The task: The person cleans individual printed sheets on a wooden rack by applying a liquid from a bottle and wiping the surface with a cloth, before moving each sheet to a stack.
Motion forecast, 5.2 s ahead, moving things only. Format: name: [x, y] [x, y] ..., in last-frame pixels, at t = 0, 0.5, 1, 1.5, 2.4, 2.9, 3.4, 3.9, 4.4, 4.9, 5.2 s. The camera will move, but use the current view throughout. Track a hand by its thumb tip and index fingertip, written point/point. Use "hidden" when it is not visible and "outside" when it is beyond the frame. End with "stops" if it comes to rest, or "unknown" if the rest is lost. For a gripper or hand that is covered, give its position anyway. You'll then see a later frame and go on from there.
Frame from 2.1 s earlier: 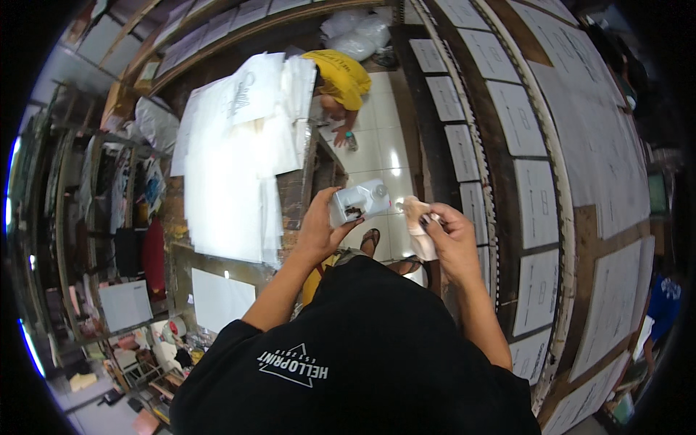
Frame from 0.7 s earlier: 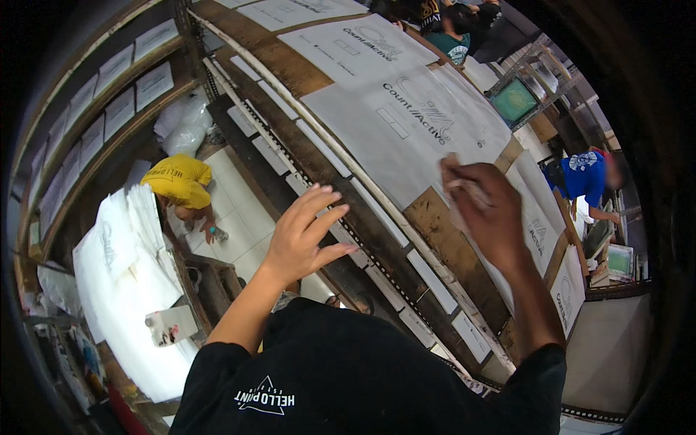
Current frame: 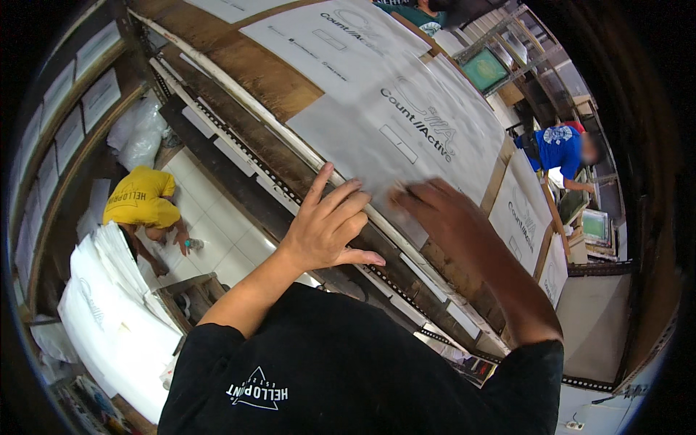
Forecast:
beige wiping cloth: [397, 198] [398, 202] [355, 156] [296, 111] [294, 97] [393, 194] [314, 105] [370, 172] [359, 136] [349, 159] [402, 207]
left hand: [381, 262]/[360, 219] [374, 262]/[353, 222] [354, 246]/[327, 183] [320, 185]/[286, 124] [319, 185]/[288, 126] [316, 180]/[286, 124] [315, 180]/[284, 123] [317, 178]/[285, 123] [315, 174]/[283, 121] [314, 174]/[280, 122] [310, 169]/[278, 119]
right hand: [420, 219]/[397, 197] [425, 226]/[401, 208] [379, 173]/[360, 161] [320, 121]/[306, 119] [315, 104]/[302, 103] [415, 207]/[396, 201] [335, 111]/[322, 111] [394, 181]/[377, 178] [383, 148]/[367, 145] [371, 169]/[356, 167] [422, 222]/[407, 216]

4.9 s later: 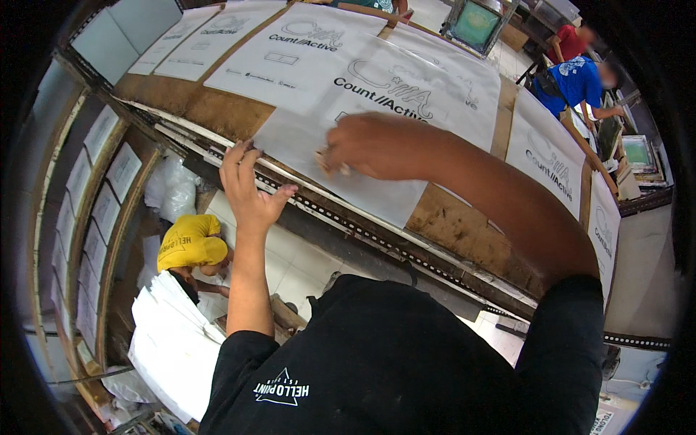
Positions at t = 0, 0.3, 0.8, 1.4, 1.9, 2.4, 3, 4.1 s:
beige wiping cloth: [328, 162] [392, 192] [506, 270] [523, 308] [529, 316] [519, 318] [497, 295] [220, 79]
white printed Count//Active sheet: [361, 117] [361, 117] [361, 117] [361, 117] [342, 104] [293, 68] [287, 67] [261, 62]
left hand: [301, 186]/[257, 150] [298, 182]/[256, 148] [284, 175]/[247, 141] [281, 90]/[270, 80] [329, 56]/[312, 52] [273, 28]/[264, 28] [269, 33]/[262, 32] [207, 110]/[205, 98]
right hand: [354, 164]/[338, 167] [419, 202]/[400, 200] [522, 281]/[513, 269] [523, 323]/[525, 309] [526, 331]/[533, 316] [517, 327]/[524, 318] [494, 307]/[501, 296] [224, 73]/[221, 76]

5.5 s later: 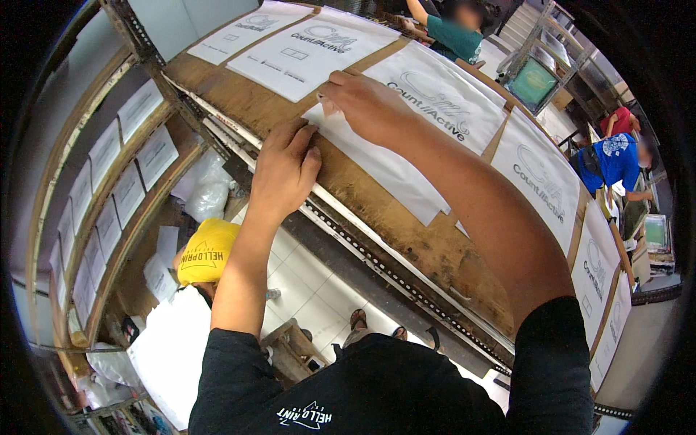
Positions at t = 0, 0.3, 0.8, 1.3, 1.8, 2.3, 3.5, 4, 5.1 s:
beige wiping cloth: [326, 104] [341, 116] [416, 182] [342, 116] [419, 189] [325, 110] [321, 117] [409, 184] [402, 170]
right hand: [348, 104]/[329, 100] [355, 110]/[341, 112] [437, 187]/[420, 183] [353, 111]/[342, 113] [437, 193]/[421, 191] [338, 105]/[325, 107] [330, 109]/[316, 110] [427, 184]/[408, 184] [417, 165]/[400, 166]

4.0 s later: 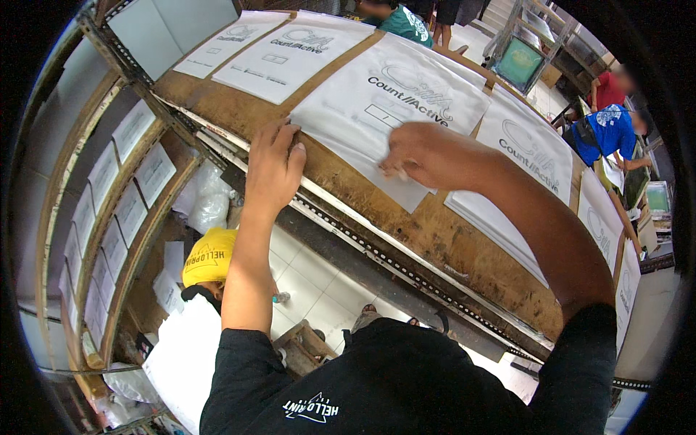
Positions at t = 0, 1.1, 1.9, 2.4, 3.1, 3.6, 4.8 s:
beige wiping cloth: [391, 170] [384, 158] [517, 339] [532, 339] [526, 348] [515, 348] [556, 374]
white printed Count//Active sheet: [391, 112] [391, 112] [392, 111] [378, 99] [261, 79] [289, 65] [289, 65]
left hand: [296, 147]/[292, 128] [296, 145]/[292, 127] [290, 121]/[281, 118] [282, 58]/[273, 63] [184, 97]/[178, 103] [451, 220]/[466, 206] [516, 240]/[523, 236]
right hand: [409, 168]/[391, 170] [398, 151]/[382, 154] [525, 350]/[525, 331] [534, 353]/[538, 333] [530, 359]/[534, 341] [520, 354]/[521, 338] [555, 381]/[562, 366]

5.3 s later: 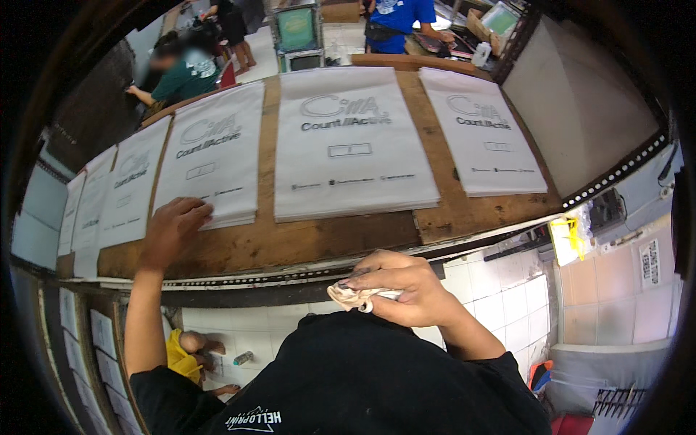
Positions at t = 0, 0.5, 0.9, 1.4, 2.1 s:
beige wiping cloth: [355, 297] [364, 293] [372, 285] [377, 276] [370, 265]
left hand: [202, 221]/[207, 209] [197, 217]/[203, 202] [197, 211]/[200, 198] [190, 207]/[193, 196] [200, 211]/[193, 211]
right hand: [370, 302]/[349, 283] [381, 297]/[358, 279] [387, 290]/[368, 269] [390, 283]/[372, 264] [370, 277]/[369, 250]

